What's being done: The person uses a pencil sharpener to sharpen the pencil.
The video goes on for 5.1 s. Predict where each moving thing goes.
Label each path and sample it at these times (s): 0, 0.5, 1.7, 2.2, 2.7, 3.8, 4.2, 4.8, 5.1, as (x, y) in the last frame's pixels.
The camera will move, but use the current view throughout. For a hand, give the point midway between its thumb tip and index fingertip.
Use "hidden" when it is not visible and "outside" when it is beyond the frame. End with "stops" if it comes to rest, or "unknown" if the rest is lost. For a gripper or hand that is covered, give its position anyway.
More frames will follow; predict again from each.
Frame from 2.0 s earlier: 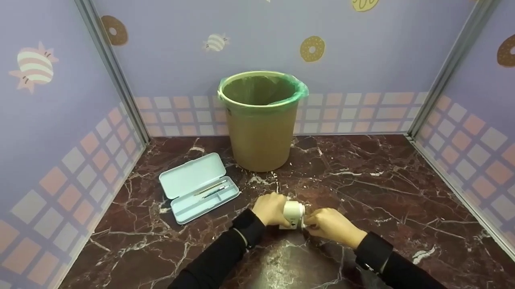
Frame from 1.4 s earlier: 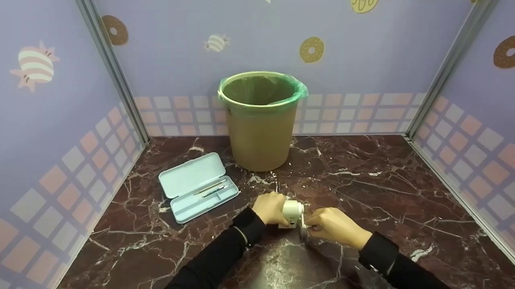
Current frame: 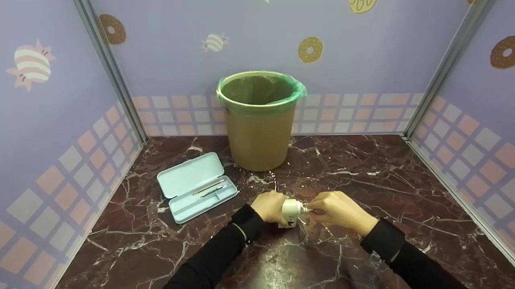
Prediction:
right hand: (306, 209) (305, 202) (301, 193) (302, 198) (306, 214) (308, 226) (307, 226) (307, 218) (308, 212)

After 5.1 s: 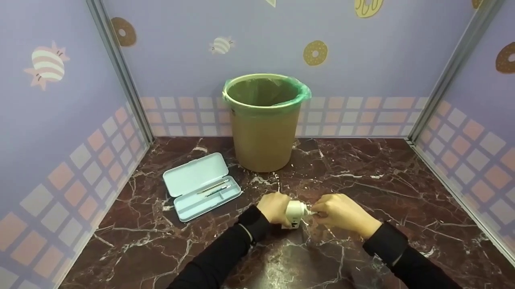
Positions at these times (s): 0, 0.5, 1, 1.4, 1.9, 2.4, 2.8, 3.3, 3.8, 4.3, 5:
right hand: (311, 213) (309, 205) (308, 197) (306, 192) (305, 194) (306, 199) (306, 201) (307, 211) (307, 220) (307, 225) (308, 226)

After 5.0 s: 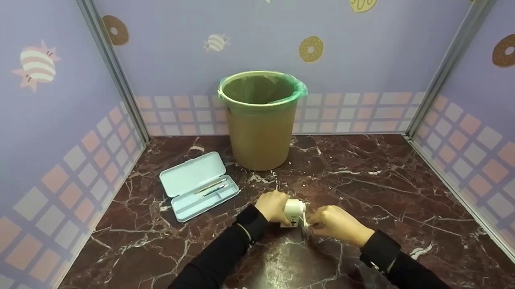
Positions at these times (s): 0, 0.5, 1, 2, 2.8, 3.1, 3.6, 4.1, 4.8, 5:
right hand: (306, 224) (308, 218) (307, 205) (304, 191) (304, 197) (303, 201) (307, 207) (305, 217) (308, 224) (308, 225)

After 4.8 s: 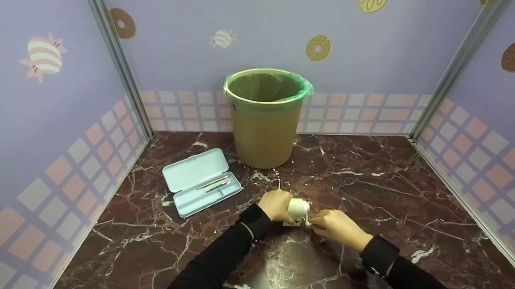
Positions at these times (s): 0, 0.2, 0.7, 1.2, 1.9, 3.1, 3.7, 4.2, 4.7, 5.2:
right hand: (310, 224) (310, 224) (310, 225) (312, 220) (312, 203) (308, 192) (308, 191) (309, 192) (309, 204) (309, 215)

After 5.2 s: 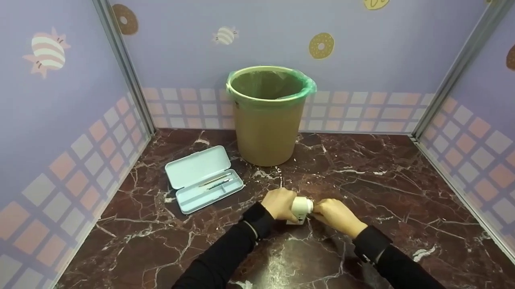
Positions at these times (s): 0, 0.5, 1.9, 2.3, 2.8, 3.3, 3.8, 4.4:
right hand: (311, 213) (310, 218) (315, 211) (315, 204) (313, 192) (313, 190) (313, 190) (312, 200)

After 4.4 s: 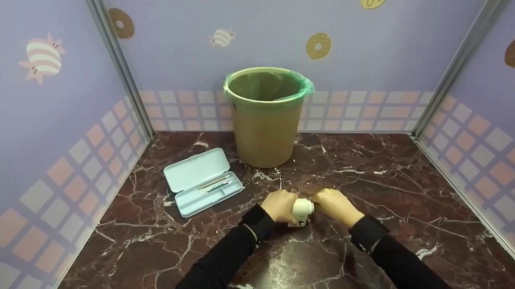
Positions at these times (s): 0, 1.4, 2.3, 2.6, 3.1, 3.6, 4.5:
right hand: (312, 201) (312, 223) (317, 215) (318, 209) (316, 199) (313, 191) (314, 207)

